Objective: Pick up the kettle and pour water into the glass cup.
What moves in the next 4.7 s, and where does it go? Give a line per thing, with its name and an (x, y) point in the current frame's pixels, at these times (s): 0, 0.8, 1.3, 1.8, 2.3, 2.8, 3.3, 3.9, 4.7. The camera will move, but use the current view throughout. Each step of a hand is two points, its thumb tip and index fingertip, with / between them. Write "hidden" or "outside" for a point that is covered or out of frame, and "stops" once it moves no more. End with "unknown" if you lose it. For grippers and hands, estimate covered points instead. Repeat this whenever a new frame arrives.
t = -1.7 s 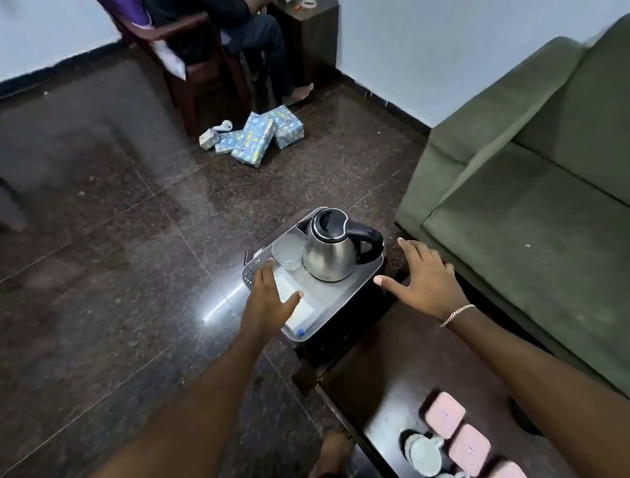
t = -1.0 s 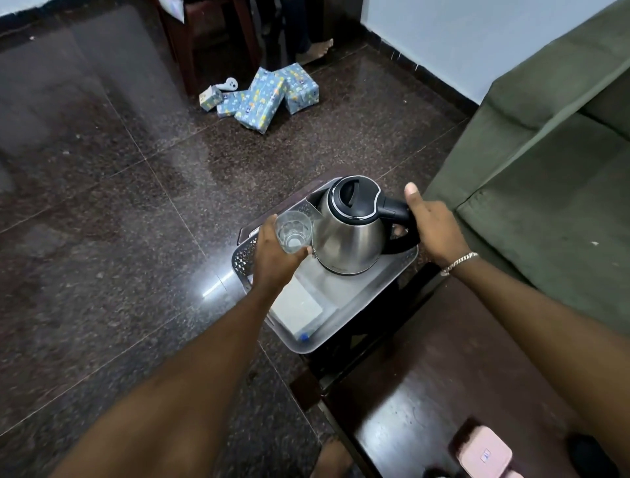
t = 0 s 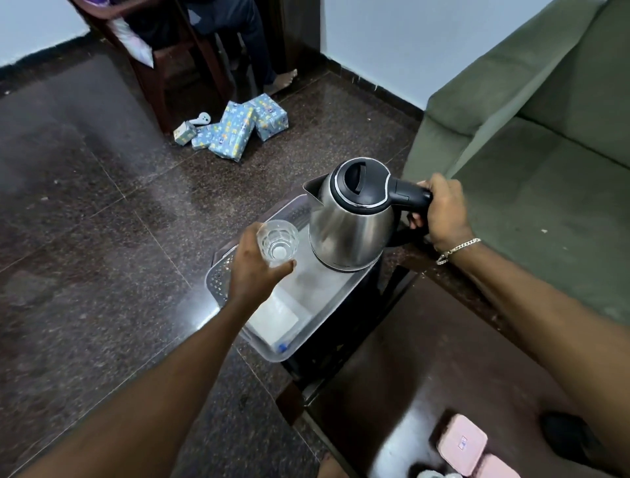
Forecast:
steel electric kettle: (354, 215) outside outside outside outside outside outside outside outside
clear drinking glass: (278, 243) (506, 366) (534, 388) (524, 387) (522, 388) (520, 388) stops
left hand: (295, 265)/(267, 232) (519, 402)/(501, 345) (541, 419)/(532, 368) (529, 415)/(522, 367) (526, 417)/(521, 369) (528, 423)/(517, 364) (525, 422)/(513, 363) (523, 424)/(509, 363) (498, 412)/(478, 346)
right hand: (422, 181)/(411, 207) outside outside outside outside outside outside outside outside

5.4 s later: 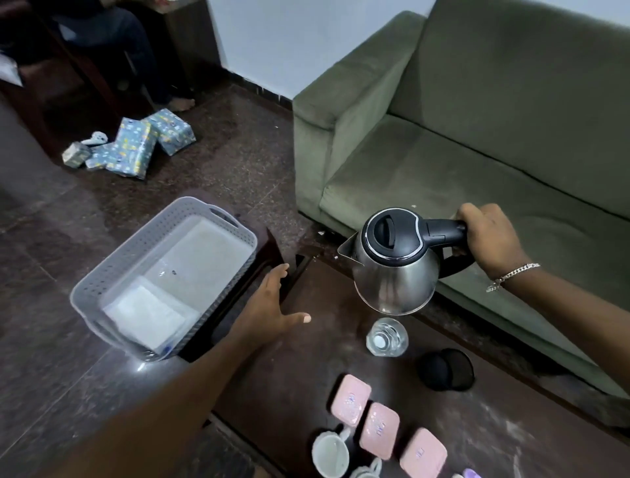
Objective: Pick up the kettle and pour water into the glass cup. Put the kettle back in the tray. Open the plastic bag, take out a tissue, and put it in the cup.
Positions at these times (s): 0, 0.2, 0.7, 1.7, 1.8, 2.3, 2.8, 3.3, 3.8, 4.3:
steel electric kettle: (397, 259) (342, 236) (211, 213) (199, 239) stops
clear zip bag with blue seal: (148, 315) (148, 315) (148, 315) (148, 315) (151, 319) (143, 317) (153, 309) (280, 302) (445, 339) (527, 358)
left hand: (311, 316)/(285, 263) (264, 303)/(235, 252) (172, 300)/(144, 259) (151, 319)/(127, 276) (150, 313)/(125, 284) (137, 304)/(130, 299) (157, 321)/(154, 323) (247, 293)/(233, 285) (421, 329)/(405, 337) (506, 341)/(495, 359)
right hand: (457, 213)/(458, 241) (402, 184)/(403, 215) (253, 163)/(251, 186) (235, 202)/(226, 213) (241, 206)/(242, 206) (194, 304)/(193, 303) (172, 295)/(167, 308) (297, 314)/(296, 297) (437, 353)/(440, 327) (493, 354)/(499, 342)

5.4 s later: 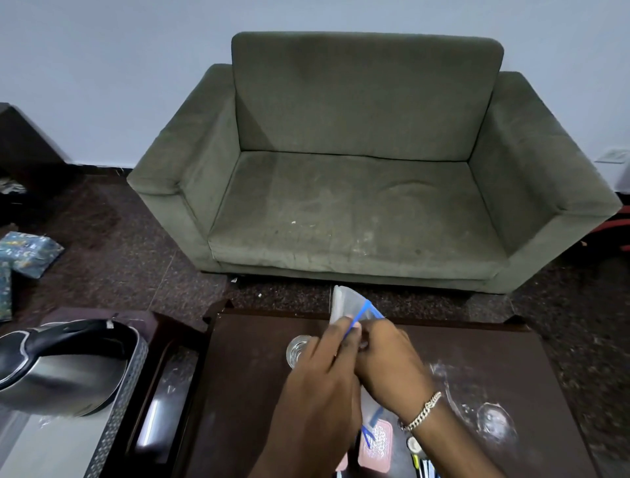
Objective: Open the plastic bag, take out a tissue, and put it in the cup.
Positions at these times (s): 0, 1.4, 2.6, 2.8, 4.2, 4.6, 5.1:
clear zip bag with blue seal: (356, 340) (323, 357) (300, 369) (303, 369) (337, 354) (351, 352) (361, 353)
white tissue: hidden (400, 351) (381, 346) (375, 349) hidden hidden hidden
left hand: (346, 369)/(352, 341) (294, 371)/(304, 347) (275, 367)/(286, 352) (282, 360)/(289, 349) (308, 365)/(292, 314) (326, 347)/(309, 317) (322, 350)/(318, 320)
right hand: (351, 343)/(346, 357) (421, 337)/(424, 339) (390, 337)/(394, 331) (381, 340)/(386, 333) (379, 324)/(386, 312) (396, 352)/(418, 297) (409, 336)/(402, 319)

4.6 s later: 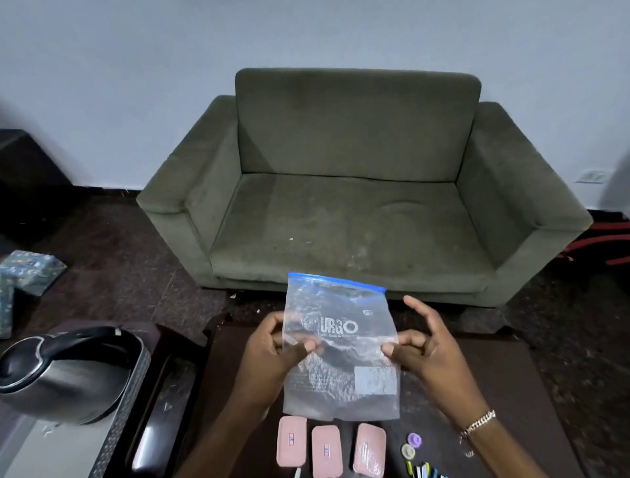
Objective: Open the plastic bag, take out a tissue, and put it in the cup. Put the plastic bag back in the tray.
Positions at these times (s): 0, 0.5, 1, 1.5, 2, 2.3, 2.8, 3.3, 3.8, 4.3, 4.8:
clear zip bag with blue seal: (341, 347) (350, 350) (331, 348) (241, 362) (72, 452) outside outside outside outside outside outside
left hand: (319, 344)/(304, 319) (316, 350)/(312, 323) (294, 343)/(289, 321) (199, 345)/(183, 354) (28, 477)/(41, 441) outside outside/(24, 461) outside/(45, 461) outside/(41, 460) (93, 450)/(90, 441) outside/(280, 447)
right hand: (383, 349)/(402, 300) (395, 337)/(388, 320) (365, 338)/(362, 316) (278, 331)/(279, 325) (122, 431)/(114, 415) (70, 475)/(66, 470) outside/(61, 474) outside outside (139, 433)/(140, 420) (319, 465)/(317, 439)

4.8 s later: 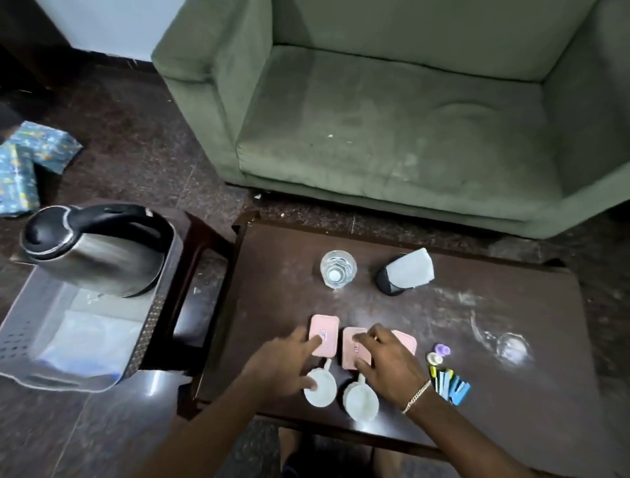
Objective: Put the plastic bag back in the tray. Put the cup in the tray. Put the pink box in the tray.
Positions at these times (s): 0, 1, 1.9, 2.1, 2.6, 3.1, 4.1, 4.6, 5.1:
small white cup: (320, 387) (288, 364) (55, 301) (72, 292) (74, 288) (62, 289) stops
small white cup: (360, 401) (325, 372) (117, 306) (126, 304) (126, 306) (121, 306) (129, 306) stops
pink lidded box: (324, 335) (324, 335) (324, 335) (324, 335) (324, 335) (324, 335) (325, 336) (327, 336) (267, 322)
pink lidded box: (355, 347) (355, 347) (355, 347) (355, 347) (355, 347) (355, 347) (355, 347) (354, 345) (306, 320)
left hand: (314, 385)/(316, 340) (289, 384)/(295, 348) (69, 315)/(50, 283) (75, 309)/(64, 273) (82, 302)/(68, 270) (72, 316)/(50, 292) (323, 365)/(325, 311) (320, 355)/(331, 310) (255, 339)/(271, 292)
right hand: (356, 361)/(354, 339) (324, 417)/(319, 366) (100, 321)/(131, 293) (110, 319)/(137, 293) (106, 326)/(130, 292) (99, 321)/(137, 285) (364, 377)/(367, 325) (355, 375)/(356, 327) (300, 343)/(308, 296)

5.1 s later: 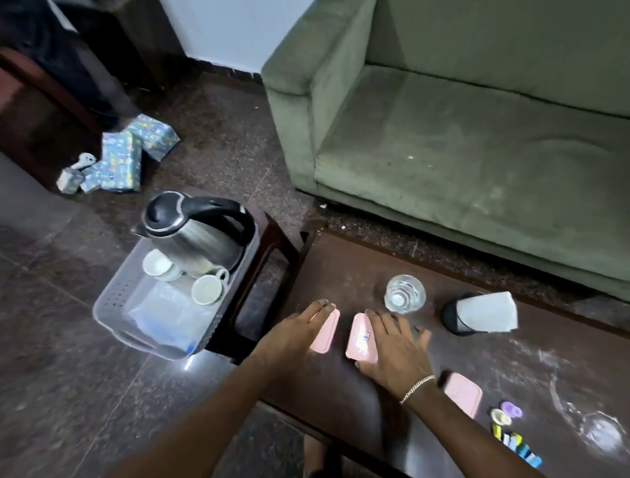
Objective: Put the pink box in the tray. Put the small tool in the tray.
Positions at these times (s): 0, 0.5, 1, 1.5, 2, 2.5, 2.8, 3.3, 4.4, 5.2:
pink lidded box: (324, 331) (160, 301) (144, 312) (151, 313) (153, 315) (152, 314) (152, 314) (152, 314) (152, 314) hidden
pink lidded box: (362, 338) (205, 300) (160, 328) (171, 326) (176, 324) (186, 325) stops
pink lidded box: (463, 394) (463, 394) (463, 394) (463, 394) (463, 394) (463, 394) (463, 394) (447, 393) (407, 383) (162, 306)
bunch of small yellow and blue tools: (516, 445) (516, 445) (516, 445) (516, 445) (516, 445) (516, 445) (516, 445) (516, 445) (493, 448) (224, 312)
left hand: (310, 346)/(332, 303) (153, 326)/(171, 270) (131, 338)/(158, 286) (136, 341)/(167, 291) (141, 341)/(171, 293) (187, 328)/(190, 294) (303, 348)/(301, 304) (444, 424)/(464, 362) (403, 402)/(425, 356) (142, 333)/(167, 276)
right hand: (355, 360)/(368, 314) (189, 330)/(213, 271) (143, 355)/(176, 310) (173, 342)/(178, 315) (178, 335)/(184, 324) (250, 329)/(260, 307) (361, 358)/(370, 335) (507, 435)/(517, 424) (460, 441)/(473, 441) (216, 309)/(231, 298)

